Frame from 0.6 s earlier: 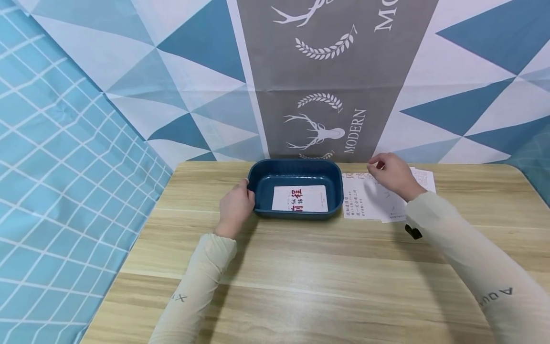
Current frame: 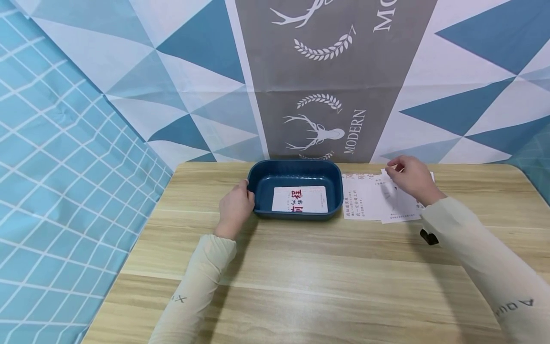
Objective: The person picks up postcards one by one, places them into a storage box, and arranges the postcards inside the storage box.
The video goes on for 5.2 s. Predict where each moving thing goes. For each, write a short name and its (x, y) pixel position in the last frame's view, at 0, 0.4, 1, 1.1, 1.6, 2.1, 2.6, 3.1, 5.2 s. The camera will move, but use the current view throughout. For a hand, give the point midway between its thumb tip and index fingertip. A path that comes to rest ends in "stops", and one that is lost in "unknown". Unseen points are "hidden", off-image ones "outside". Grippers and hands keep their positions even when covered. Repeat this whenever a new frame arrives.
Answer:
right hand: (385, 168) (398, 169) (412, 172) (414, 173) (423, 179) (432, 185) (429, 191) (423, 196) (433, 175)

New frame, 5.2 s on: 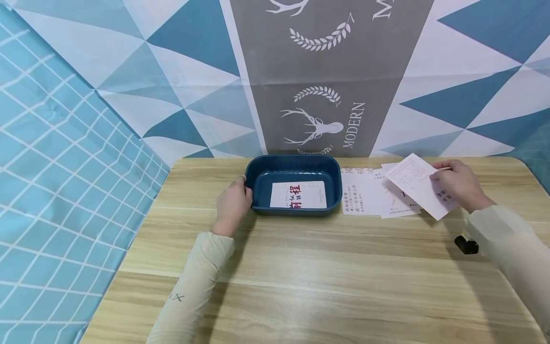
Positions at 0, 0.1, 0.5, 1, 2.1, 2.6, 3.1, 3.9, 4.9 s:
white postcard with small red Chinese text: (421, 185) (419, 186) (414, 187) (409, 186) (391, 181) (378, 179) (361, 177) (343, 176) (330, 176)
right hand: (434, 170) (430, 169) (421, 168) (409, 166) (382, 162) (366, 160) (351, 159) (332, 158) (320, 158)

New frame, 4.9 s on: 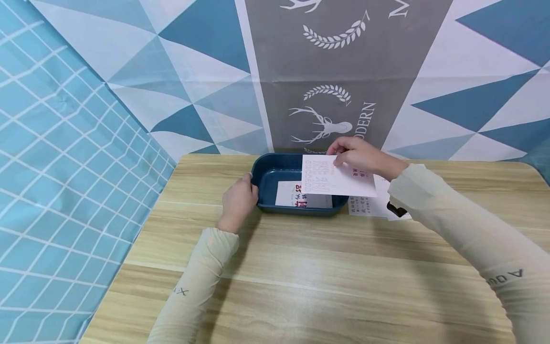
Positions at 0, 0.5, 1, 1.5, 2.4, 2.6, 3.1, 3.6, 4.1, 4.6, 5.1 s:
white postcard with small red Chinese text: (339, 176) (330, 175) (322, 175) (315, 175) (307, 177) (305, 176) (301, 179) (300, 182) (302, 183) stops
right hand: (328, 158) (321, 157) (313, 157) (305, 158) (298, 160) (296, 160) (294, 163) (293, 166) (294, 168) (295, 169) (296, 171)

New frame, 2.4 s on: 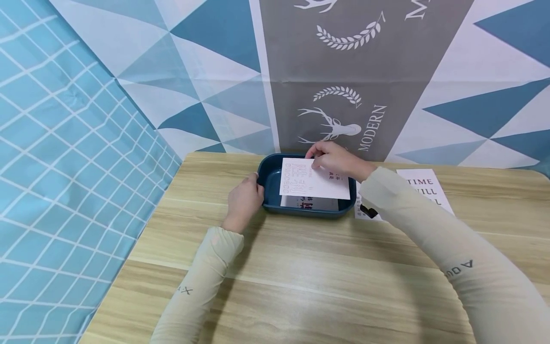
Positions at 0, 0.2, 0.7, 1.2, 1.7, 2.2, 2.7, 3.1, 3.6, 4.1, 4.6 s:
white postcard with small red Chinese text: (315, 179) (313, 178) (309, 180) (308, 183) (309, 185) (310, 186) (310, 188) (310, 191) (309, 192) stops
right hand: (306, 161) (304, 161) (302, 164) (300, 167) (302, 169) (303, 170) (304, 173) (303, 175) (303, 178) (303, 182) (303, 183)

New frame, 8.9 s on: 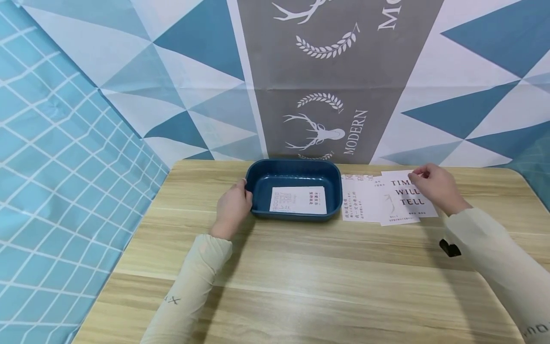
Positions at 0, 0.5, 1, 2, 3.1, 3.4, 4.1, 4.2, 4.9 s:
white TIME WILL TELL postcard: (408, 192) (408, 192) (409, 193) (409, 192) (412, 191) (413, 191) (403, 191) (402, 191) (397, 192)
right hand: (412, 175) (420, 187) (418, 199) (415, 202) unknown

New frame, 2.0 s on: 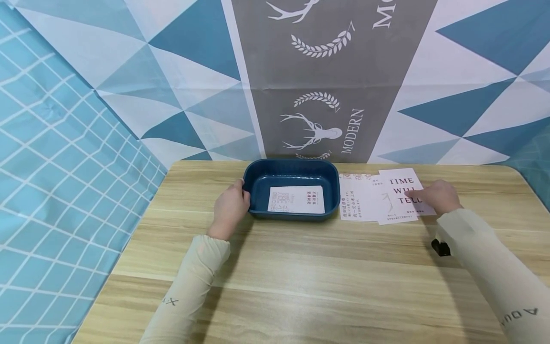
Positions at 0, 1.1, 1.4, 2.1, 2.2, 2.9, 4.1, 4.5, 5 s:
white TIME WILL TELL postcard: (406, 191) (408, 190) (409, 189) (399, 190) (398, 190) (392, 191) (375, 189) (369, 188) (367, 186)

